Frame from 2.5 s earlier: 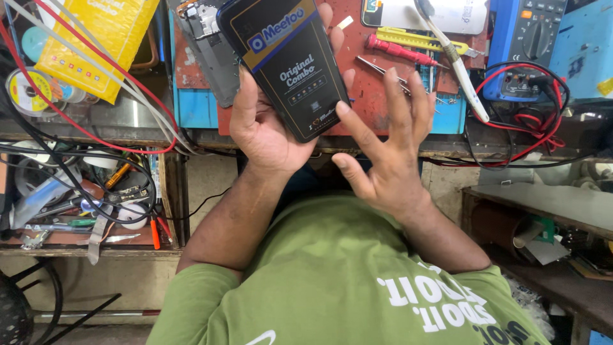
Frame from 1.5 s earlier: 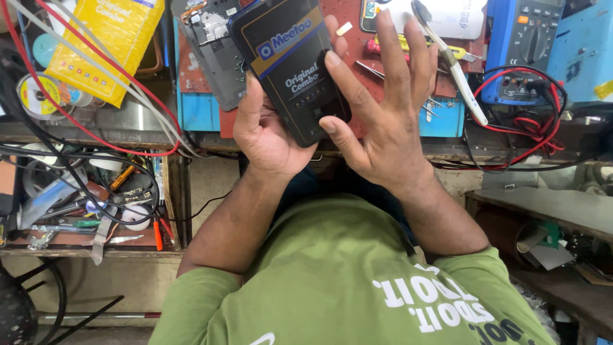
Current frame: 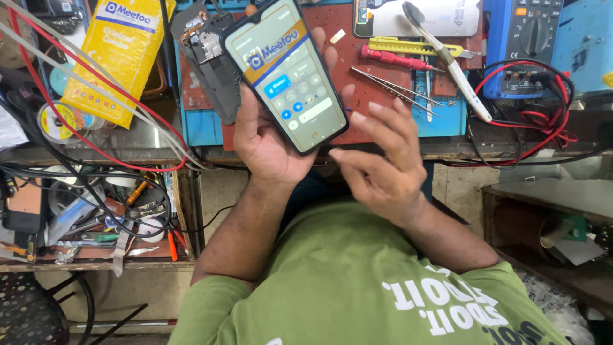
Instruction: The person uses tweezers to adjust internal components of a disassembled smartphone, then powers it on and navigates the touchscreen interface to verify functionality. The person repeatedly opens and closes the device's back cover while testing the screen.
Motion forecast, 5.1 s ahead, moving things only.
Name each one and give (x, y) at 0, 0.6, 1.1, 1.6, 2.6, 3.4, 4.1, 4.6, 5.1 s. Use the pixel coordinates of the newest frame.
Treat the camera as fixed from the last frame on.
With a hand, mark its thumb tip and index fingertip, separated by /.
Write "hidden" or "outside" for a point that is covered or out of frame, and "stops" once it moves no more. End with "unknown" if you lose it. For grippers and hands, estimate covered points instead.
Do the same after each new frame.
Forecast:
black smartphone with Meetoo screen film: (286, 77) (301, 82) (301, 82) (300, 81) (294, 78) (293, 80) stops
left hand: (240, 89)/(287, 39) (251, 76)/(311, 47) (250, 78)/(310, 46) (249, 77)/(308, 46) (244, 81)/(301, 45) (243, 79)/(302, 44) (246, 80)/(306, 40) (243, 79)/(304, 45) (240, 82)/(305, 48)
right hand: (334, 160)/(338, 152) (323, 183)/(320, 150) (336, 182)/(335, 155) (341, 170)/(342, 146) (347, 155)/(355, 152) (339, 162)/(339, 152) (321, 174)/(320, 156) (312, 177)/(310, 156) (331, 143)/(341, 129)

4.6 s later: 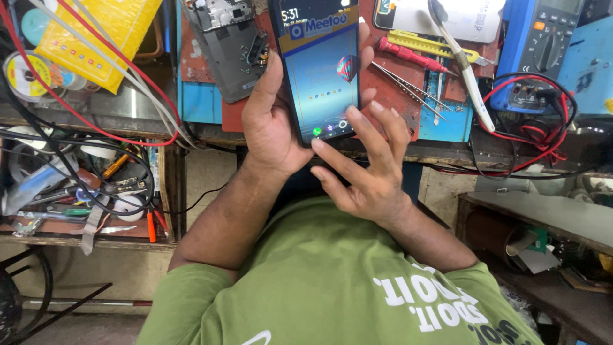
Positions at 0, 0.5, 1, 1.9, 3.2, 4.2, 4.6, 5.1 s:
black smartphone with Meetoo screen film: (318, 66) (318, 67) (337, 74) (332, 69) (327, 74) (324, 70) stops
left hand: (265, 56)/(333, 27) (262, 58)/(334, 30) (283, 66)/(331, 55) (278, 59)/(346, 44) (278, 65)/(341, 44) (270, 54)/(339, 29) stops
right hand: (319, 169)/(321, 147) (348, 137)/(359, 123) (347, 79)/(351, 5) (368, 129)/(362, 106) (334, 174)/(336, 140) (345, 160)/(355, 154) (334, 160)/(345, 153) (329, 156)/(334, 136)

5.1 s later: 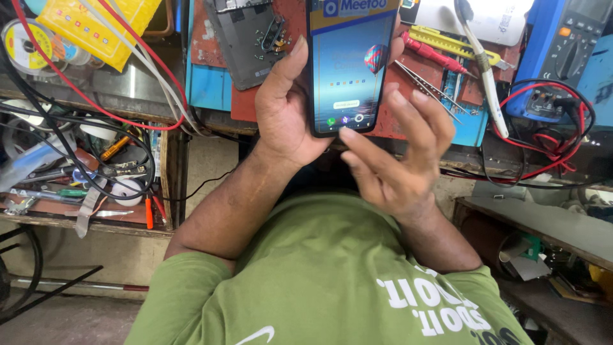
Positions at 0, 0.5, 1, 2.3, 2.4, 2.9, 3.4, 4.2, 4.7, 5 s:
left hand: (296, 39)/(366, 22) (292, 44)/(358, 22) (293, 55)/(353, 32) (291, 52)/(356, 19) (291, 52)/(355, 19) (287, 53)/(355, 16) (294, 54)/(353, 31) (292, 52)/(362, 21) (294, 50)/(363, 32) (293, 52)/(363, 29)
right hand: (342, 150)/(350, 129) (412, 96)/(430, 98) (378, 99)/(389, 66) (409, 95)/(441, 78) (414, 96)/(444, 80) (417, 101)/(444, 85) (385, 97)/(391, 58) (425, 90)/(436, 82) (322, 148)/(322, 118) (323, 151)/(323, 123)

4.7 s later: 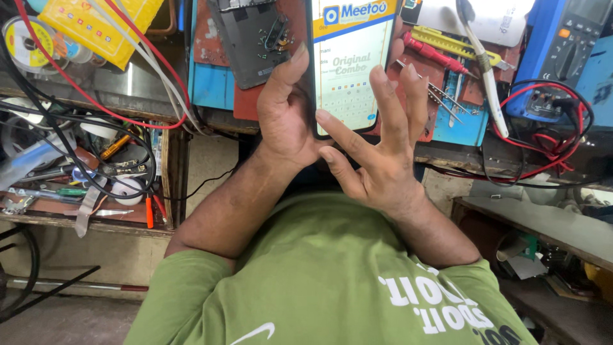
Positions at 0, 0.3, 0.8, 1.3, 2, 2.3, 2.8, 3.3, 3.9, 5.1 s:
right hand: (321, 148)/(321, 118) (323, 150)/(323, 123) (333, 148)/(332, 122) (334, 145)/(333, 117) (348, 144)/(347, 116) (352, 141)/(351, 112) (363, 137)/(362, 110) (371, 133)/(371, 106) (320, 157)/(323, 122) (346, 149)/(346, 120)

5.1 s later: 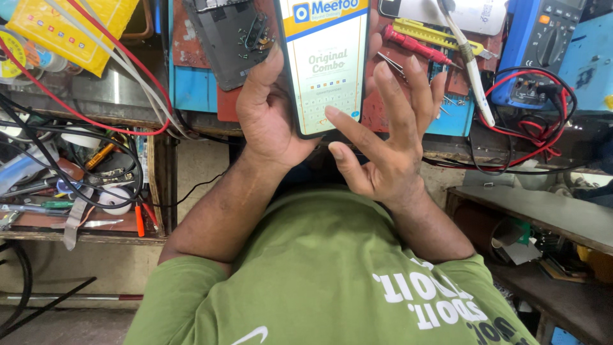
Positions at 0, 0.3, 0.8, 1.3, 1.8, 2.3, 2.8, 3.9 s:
right hand: (331, 146)/(329, 117) (335, 143)/(336, 113) (348, 141)/(345, 112) (355, 137)/(352, 110) (313, 158)/(314, 125) (322, 158)/(322, 125) (332, 150)/(331, 121) (358, 143)/(355, 115)

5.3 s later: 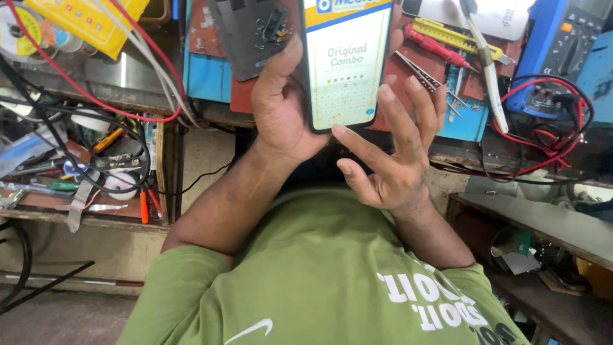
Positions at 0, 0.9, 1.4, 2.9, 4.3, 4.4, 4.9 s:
right hand: (336, 162)/(338, 132) (321, 161)/(323, 131) (363, 152)/(358, 132) (367, 153)/(366, 131) (393, 121)/(400, 115) (380, 133)/(391, 132) (339, 161)/(347, 134)

